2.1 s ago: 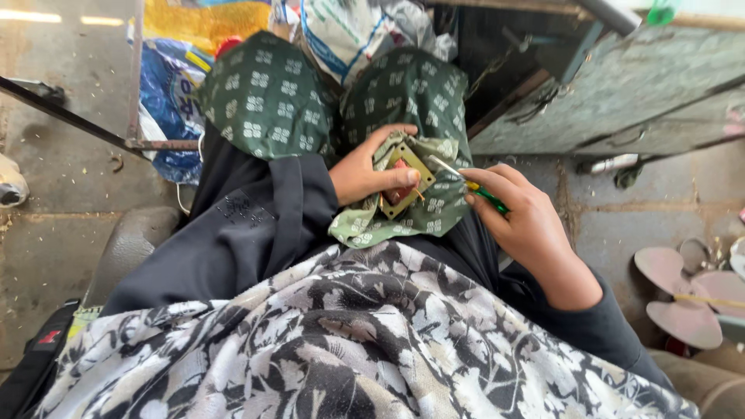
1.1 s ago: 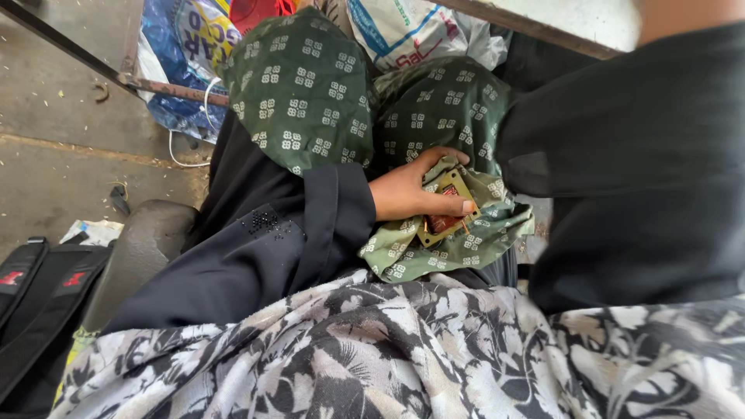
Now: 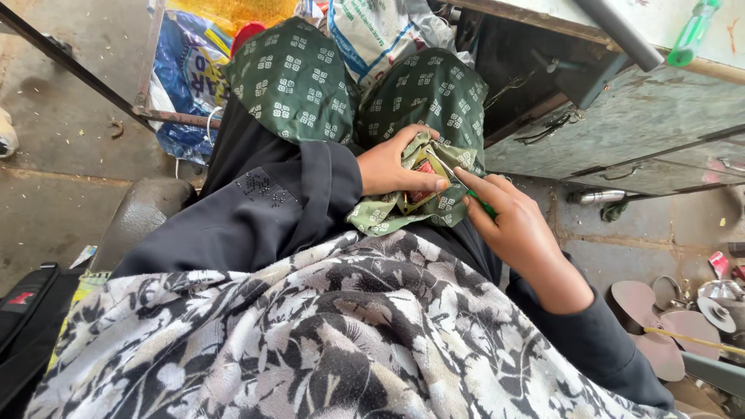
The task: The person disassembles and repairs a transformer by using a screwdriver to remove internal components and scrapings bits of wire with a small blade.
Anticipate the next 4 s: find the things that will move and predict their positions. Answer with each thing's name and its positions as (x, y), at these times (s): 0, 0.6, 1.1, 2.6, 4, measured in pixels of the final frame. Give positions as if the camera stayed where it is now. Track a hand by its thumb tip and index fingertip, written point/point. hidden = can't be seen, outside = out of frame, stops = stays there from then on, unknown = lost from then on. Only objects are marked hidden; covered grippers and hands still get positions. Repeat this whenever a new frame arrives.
green-handled screwdriver: (468, 191) (443, 179) (459, 190) (485, 213) (462, 193)
left hand: (440, 188)/(439, 137) (435, 187)/(436, 136) (437, 197)/(435, 135) (438, 192)/(443, 152) (429, 167)/(433, 152)
right hand: (468, 202)/(460, 168) (452, 195)/(444, 160) (465, 203)/(455, 170) (495, 235)/(482, 206) (473, 219)/(465, 185)

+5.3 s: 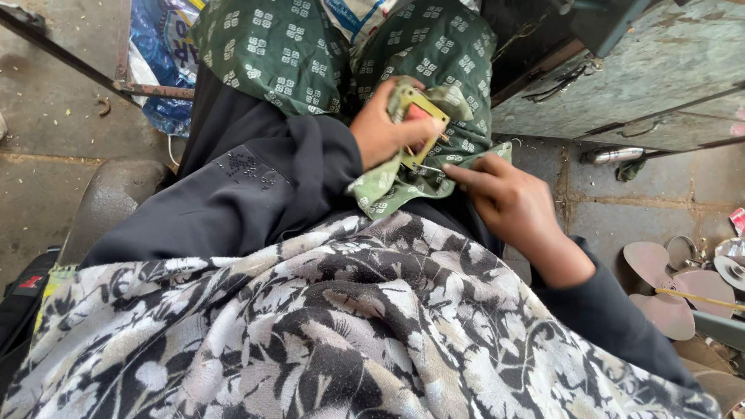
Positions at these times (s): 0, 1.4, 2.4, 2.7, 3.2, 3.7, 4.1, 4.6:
small transformer with copper coil: (420, 126) (416, 127) (409, 127) (410, 125) (412, 121) (406, 130) (409, 130) (411, 132)
green-handled screwdriver: (447, 173) (449, 173) (438, 165) (440, 167) (476, 163) (470, 141) (539, 86) (465, 130)
brass-colored metal bracket: hidden hidden hidden hidden (434, 132) (427, 134) (470, 121) hidden
left hand: (436, 126)/(422, 91) (429, 124)/(417, 91) (420, 115)/(415, 95) (418, 108)/(423, 99) (413, 95)/(428, 107) (413, 97)/(431, 115) (407, 91)/(420, 115) (413, 95)/(428, 111)
right hand: (467, 188)/(445, 169) (476, 190)/(449, 169) (466, 180)/(438, 164) (451, 180)/(434, 162) (487, 177)/(474, 158) (445, 147)/(452, 135) (494, 93)/(495, 105) (455, 147)/(448, 104)

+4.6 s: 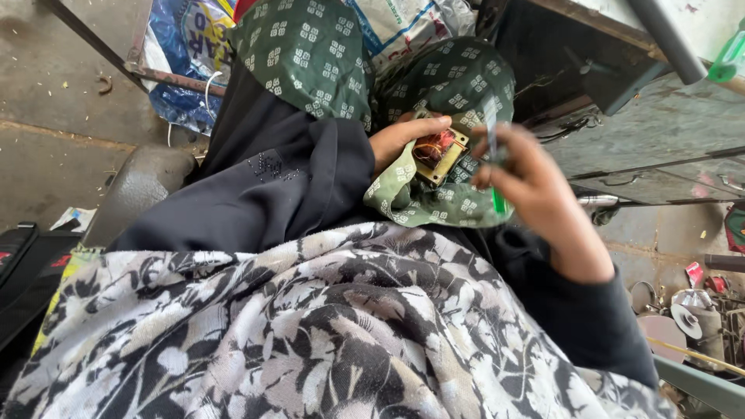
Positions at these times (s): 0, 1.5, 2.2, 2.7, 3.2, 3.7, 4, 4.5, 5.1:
small transformer with copper coil: (436, 152) (443, 157) (436, 157) (443, 153) (446, 151) (447, 153) stops
green-handled screwdriver: (494, 157) (469, 208) (468, 213) (468, 203) (462, 196) (506, 185) (501, 182) (492, 176) (492, 176)
left hand: (444, 118)/(454, 135) (455, 141)/(443, 117) (453, 135)/(443, 131) (454, 137)/(446, 118) (442, 130)/(447, 135) (457, 137)/(448, 124) (465, 166)/(461, 127) (459, 164)/(452, 124) (460, 163)/(450, 120)
right hand: (483, 171)/(480, 132) (480, 229)/(468, 205) (476, 231)/(462, 199) (485, 229)/(467, 198) (474, 231)/(458, 200) (510, 215)/(508, 182) (508, 209)/(503, 179) (499, 205)/(495, 171) (500, 204)/(494, 171)

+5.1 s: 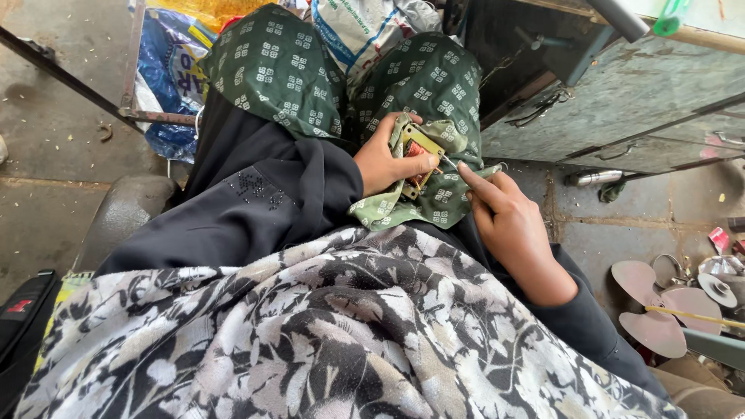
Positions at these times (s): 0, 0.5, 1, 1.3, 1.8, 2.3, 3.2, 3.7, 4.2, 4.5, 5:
small transformer with copper coil: (419, 158) (413, 155) (412, 155) (414, 156) (424, 168) (427, 168) (418, 166) (430, 171) (428, 170) (432, 179) (438, 185)
green-handled screwdriver: (461, 170) (452, 160) (450, 161) (451, 162) (466, 176) (464, 176) (458, 173) (449, 167) (446, 165) (459, 165) (484, 166)
left hand: (429, 162)/(418, 122) (427, 153)/(410, 123) (425, 146)/(422, 130) (420, 149)/(420, 135) (434, 170)/(428, 135) (438, 179)/(428, 134) (433, 170)/(423, 133) (442, 194)/(438, 146) (439, 188)/(436, 149) (441, 182)/(445, 154) (435, 213)/(437, 128)
right hand: (472, 197)/(462, 165) (460, 191)/(454, 158) (457, 191)/(452, 159) (463, 194)/(454, 162) (481, 206)/(469, 176) (477, 206)/(466, 175) (474, 201)/(465, 171) (466, 195)/(449, 165) (464, 194)/(446, 165) (474, 189)/(463, 156) (468, 175)/(471, 160)

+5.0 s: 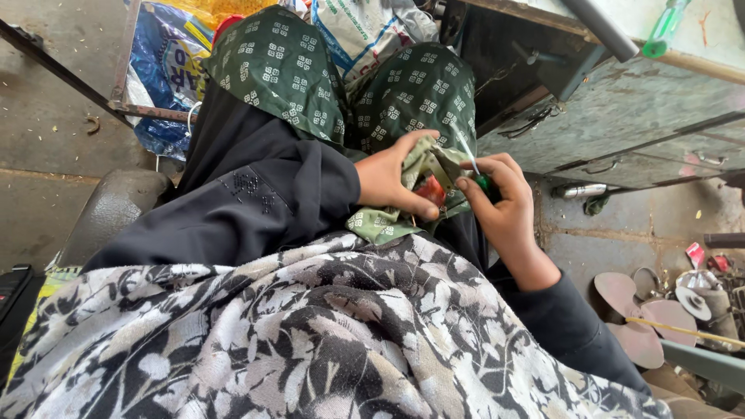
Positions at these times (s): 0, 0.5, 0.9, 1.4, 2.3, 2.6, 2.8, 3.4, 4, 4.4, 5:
small transformer with copper coil: (432, 189) (440, 198) (436, 198) (428, 191) (425, 197) (445, 171) (452, 169) (437, 179) (438, 180) (439, 186) (438, 195)
green-handled screwdriver: (477, 172) (465, 166) (459, 163) (457, 166) (443, 150) (469, 134) (478, 138) (459, 151) (466, 159) (469, 170) (468, 191)
left hand: (428, 216)/(433, 133) (427, 216)/(450, 145) (426, 214)/(444, 153) (414, 154)/(429, 152) (410, 134)/(428, 149) (408, 124)/(434, 148) (415, 136)/(434, 153) (430, 201)/(431, 141) (429, 195)/(431, 144) (429, 205)/(439, 149) (428, 215)/(444, 147)
right hand: (462, 180)/(465, 165) (451, 174)/(451, 169) (448, 171)/(447, 168) (446, 179)/(445, 170) (430, 177)/(440, 160) (454, 145)/(459, 146) (466, 147)/(470, 151) (446, 168)/(459, 156) (455, 173)/(456, 158) (456, 183)/(461, 169) (455, 195)/(461, 186)

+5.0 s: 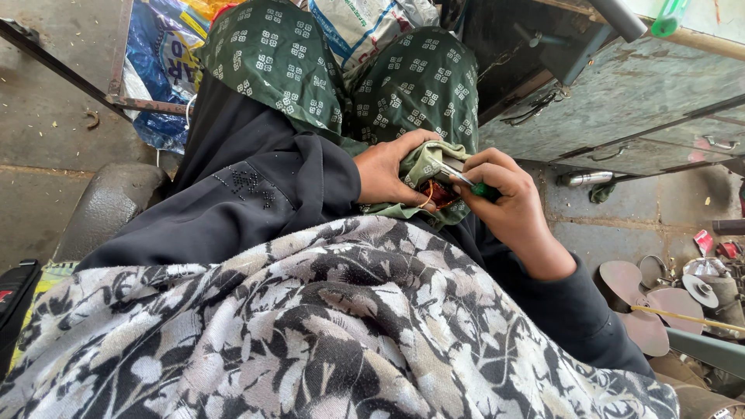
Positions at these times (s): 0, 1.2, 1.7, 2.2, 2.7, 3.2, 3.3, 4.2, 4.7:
small transformer with copper coil: (440, 189) (430, 161) (429, 160) (420, 147) (436, 158) (446, 170) (445, 171) (440, 183) (441, 183)
green-handled screwdriver: (470, 184) (484, 182) (473, 172) (467, 167) (498, 182) (488, 183) (486, 183) (488, 178) (486, 173)
left hand: (430, 210)/(445, 139) (430, 165)/(420, 125) (431, 159)/(418, 127) (418, 137)/(422, 127) (430, 180)/(425, 123) (434, 200)/(437, 130) (434, 200)/(438, 131) (434, 178)/(450, 145) (435, 184)/(451, 144)
right hand: (457, 189)/(463, 179) (482, 200)/(476, 165) (474, 195)/(472, 159) (463, 187)/(465, 153) (499, 198)/(497, 179) (469, 184)/(478, 173) (465, 187)/(477, 179) (453, 191)/(475, 173) (454, 179)/(472, 167)

